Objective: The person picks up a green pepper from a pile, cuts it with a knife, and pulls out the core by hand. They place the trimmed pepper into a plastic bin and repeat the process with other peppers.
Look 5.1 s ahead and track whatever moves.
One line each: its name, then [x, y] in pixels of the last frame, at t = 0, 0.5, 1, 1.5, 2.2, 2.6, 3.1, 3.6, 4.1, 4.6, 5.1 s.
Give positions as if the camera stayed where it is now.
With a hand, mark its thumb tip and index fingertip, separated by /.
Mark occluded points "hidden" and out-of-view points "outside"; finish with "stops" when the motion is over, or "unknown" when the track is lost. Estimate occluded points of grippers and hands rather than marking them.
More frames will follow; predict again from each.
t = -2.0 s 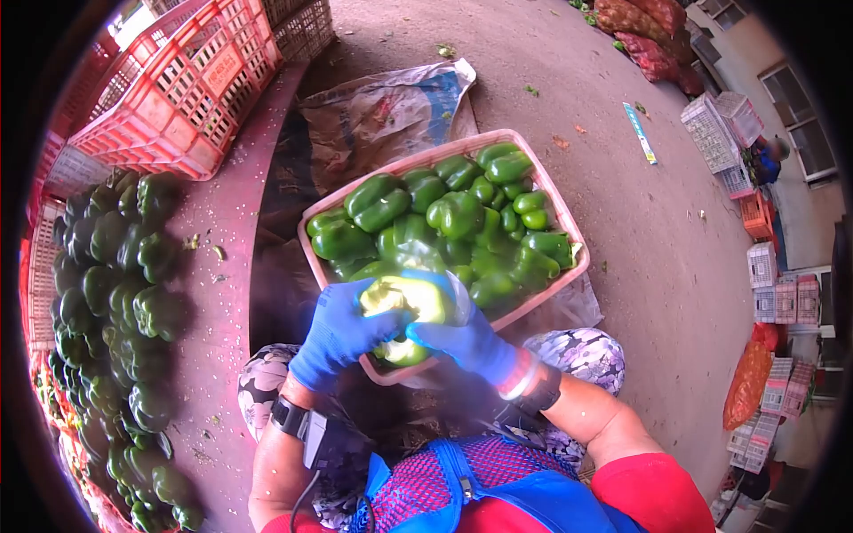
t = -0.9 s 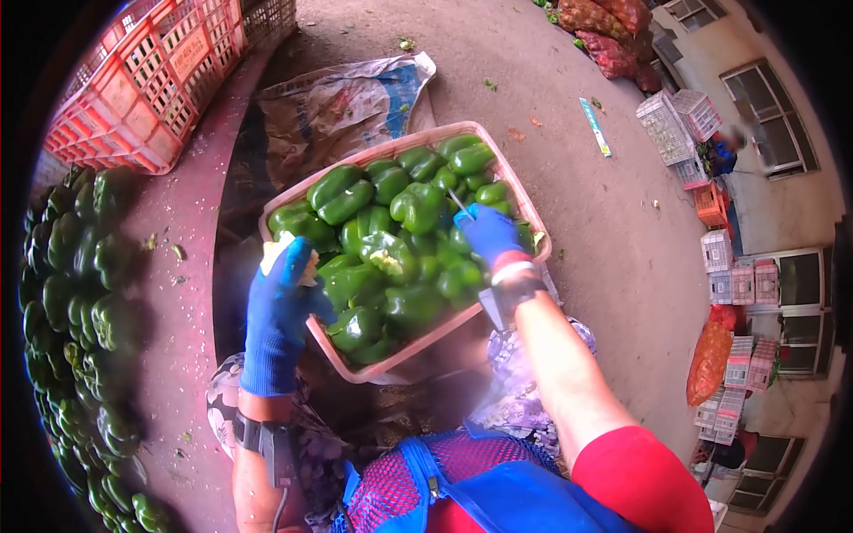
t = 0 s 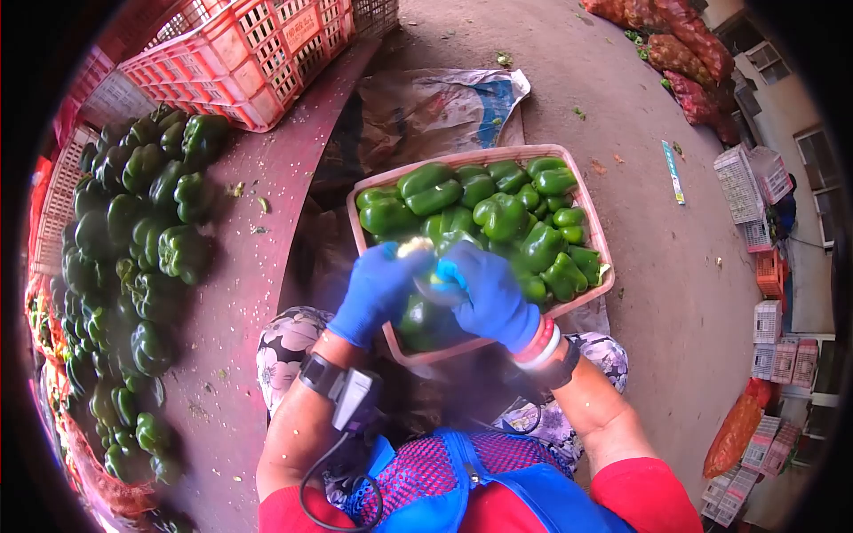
curved knife with wooden handle: [515, 225] [529, 225] [495, 243] [434, 232] [489, 253] [519, 261] [449, 239] [394, 223] [424, 222] [467, 222] [569, 238]
light green bell pepper: [155, 434] [155, 434] [155, 434] [160, 408] [442, 276] [468, 282] [423, 252] [318, 200] [300, 217] [403, 250] [456, 251]
left hand: [426, 259]/[417, 261] [220, 411]/[232, 389] [155, 442]/[135, 440] [162, 414]/[155, 409] [446, 302]/[429, 258] [461, 315]/[458, 268] [418, 282]/[421, 217] [301, 215]/[308, 190] [291, 224]/[303, 204] [402, 288]/[400, 253] [460, 242]/[461, 237]
right hand: [432, 287]/[450, 273] [510, 206]/[493, 216] [493, 236]/[469, 228] [420, 248]/[407, 227] [451, 319]/[453, 232] [488, 315]/[482, 257] [582, 266]/[533, 225] [389, 251]/[403, 209] [379, 243]/[391, 224] [446, 244]/[431, 227] [456, 285]/[472, 251]

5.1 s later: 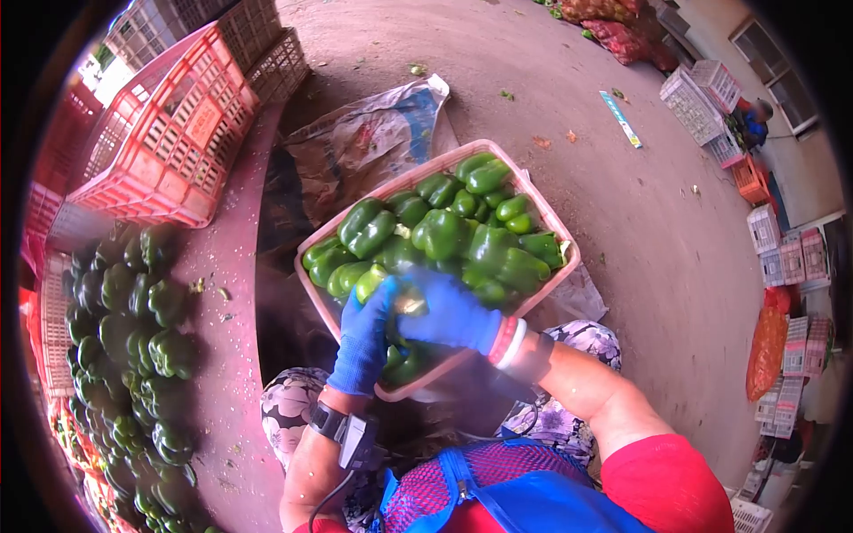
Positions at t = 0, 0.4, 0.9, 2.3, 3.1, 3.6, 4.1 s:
curved knife with wooden handle: [490, 242] [560, 229] [580, 217] [499, 256] [503, 260] [505, 261] [429, 270]
light green bell pepper: [386, 290] [407, 178] hidden hidden hidden hidden hidden
left hand: [386, 282]/[392, 274] [427, 185]/[406, 183] [465, 195]/[443, 157] [441, 261]/[437, 235] [432, 284]/[427, 272] [260, 393]/[266, 378] [190, 477]/[166, 469]
right hand: [396, 322]/[405, 284] [540, 211]/[525, 226] [565, 220]/[553, 225] [488, 281]/[492, 288] [473, 313]/[478, 297] [493, 229]/[476, 228] [415, 255]/[401, 264]

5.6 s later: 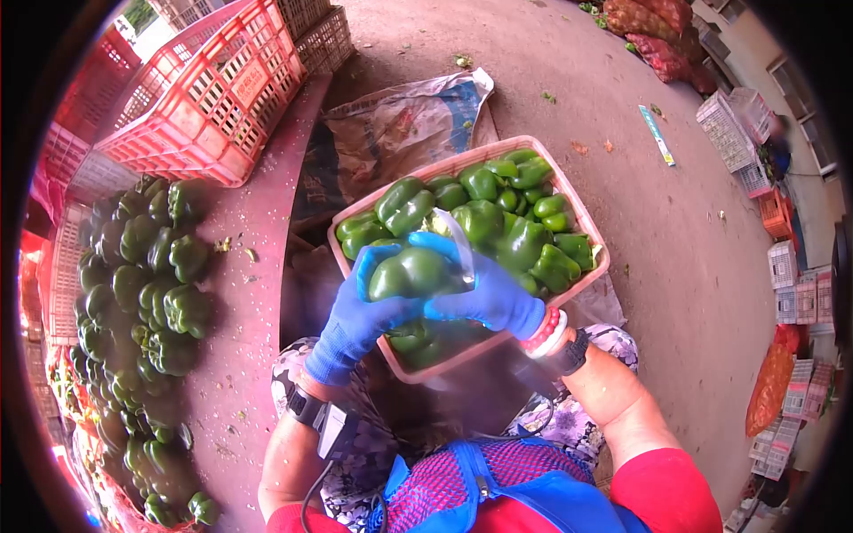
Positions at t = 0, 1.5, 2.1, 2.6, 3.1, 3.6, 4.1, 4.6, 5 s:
curved knife with wooden handle: [461, 253] [524, 189] [479, 233] [476, 265] [487, 263] [515, 230] [500, 253] [491, 226] [466, 238]
dark green bell pepper: [413, 278] [390, 229] [432, 245] [418, 288] [418, 263] [470, 232] [493, 240] hidden hidden
left hand: [414, 302]/[400, 254] [372, 224]/[381, 196] [419, 248]/[408, 221] [424, 275]/[419, 253] [416, 252]/[421, 232] [406, 213]/[400, 206] [360, 203]/[355, 206] [372, 216]/[403, 228] [454, 283]/[433, 267]
right hand: [430, 309]/[421, 236] [521, 198]/[534, 186] [456, 261]/[457, 247] [449, 291]/[441, 261] [462, 256]/[446, 270] [472, 243]/[466, 231] [496, 265]/[509, 239] [476, 249]/[485, 239] [438, 268]/[444, 261]

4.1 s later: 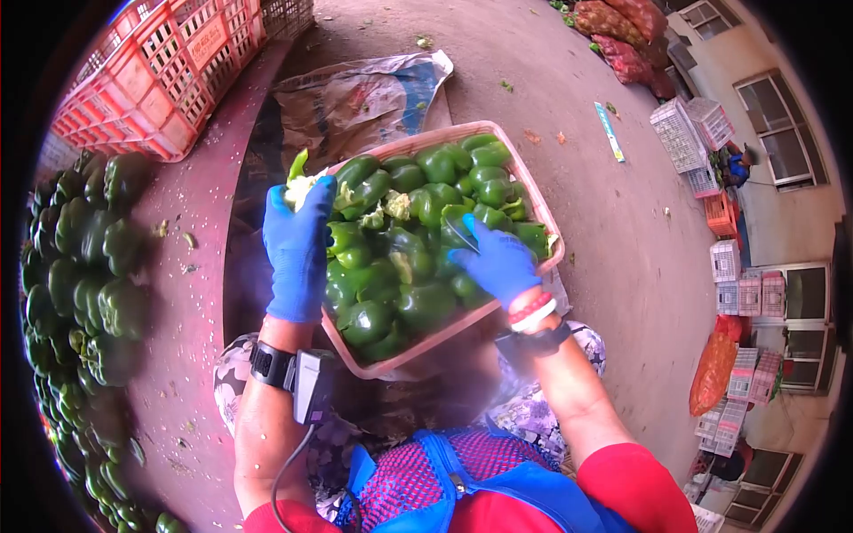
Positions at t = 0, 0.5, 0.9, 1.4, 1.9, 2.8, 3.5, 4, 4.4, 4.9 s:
curved knife with wooden handle: [462, 240] [460, 213] [437, 224] [446, 217] [448, 211] hidden hidden [362, 215] [422, 213] [329, 238]
left hand: [321, 180]/[314, 184] [336, 196]/[368, 210] [423, 273]/[398, 254] [409, 265]/[381, 230] [411, 256]/[398, 215] [413, 261]/[405, 232] [410, 282]/[405, 271] [269, 223]/[270, 214] outside/[225, 531] [250, 345]/[231, 315]
right hand: [459, 253]/[473, 226] [444, 236]/[451, 225] [407, 256]/[412, 249] [415, 246]/[424, 216] [418, 229]/[415, 222] [413, 240]/[415, 242] [397, 268]/[412, 250] [357, 233]/[366, 189] [399, 211]/[409, 224] [334, 266]/[335, 248]

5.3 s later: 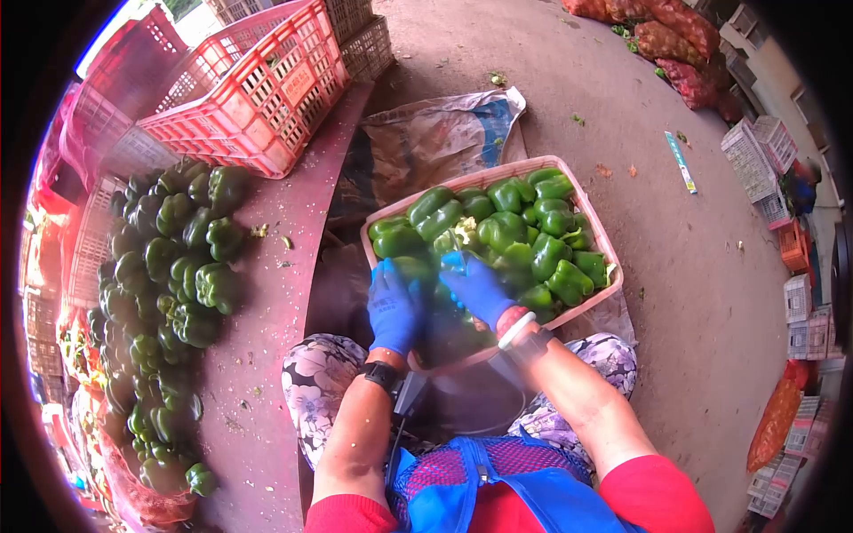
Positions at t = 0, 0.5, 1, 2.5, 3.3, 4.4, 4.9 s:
curved knife with wooden handle: [460, 273] [414, 256] [408, 254] [446, 196] [548, 208] [483, 306] [507, 244]
left hand: [414, 281]/[386, 258] [417, 286]/[392, 264] [417, 275]/[400, 260] [439, 227]/[437, 209] [481, 282]/[472, 239] [456, 329]/[442, 290] [431, 283]/[407, 251]
right hand: [436, 280]/[440, 268] [418, 272]/[413, 254] [416, 263]/[414, 258] [448, 206]/[453, 204] [521, 193]/[513, 196] [488, 327]/[491, 303] [519, 213]/[495, 208]

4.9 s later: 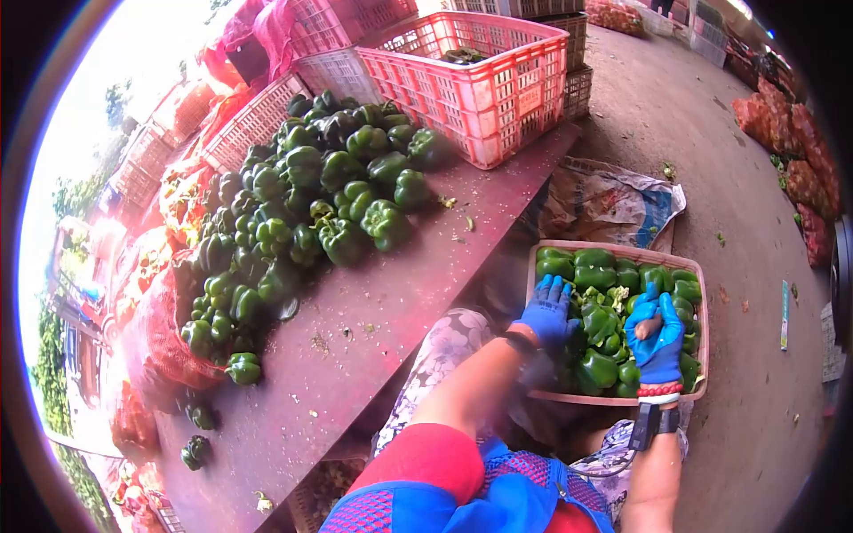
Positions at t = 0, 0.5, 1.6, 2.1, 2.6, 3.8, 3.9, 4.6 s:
curved knife with wooden handle: [652, 313] [641, 319] [614, 291] [602, 291] hidden [668, 309] [682, 305] [581, 284]
large lobed green bell pepper: [385, 224] [388, 212] [583, 284] [591, 270] [567, 229] [606, 307] [591, 283] [558, 242]
left hand: [572, 319]/[564, 284] [398, 233]/[383, 196] [580, 287]/[588, 268] [597, 289]/[576, 247] [573, 244]/[579, 233] [586, 281]/[607, 275] [574, 252]/[604, 249] [541, 219]/[564, 213]
right hand: [670, 293]/[656, 282] [648, 293]/[631, 284] [606, 313]/[611, 276] [601, 313]/[641, 275] [595, 319]/[628, 286] [649, 325]/[647, 290] [668, 319]/[662, 289] [580, 298]/[593, 289]

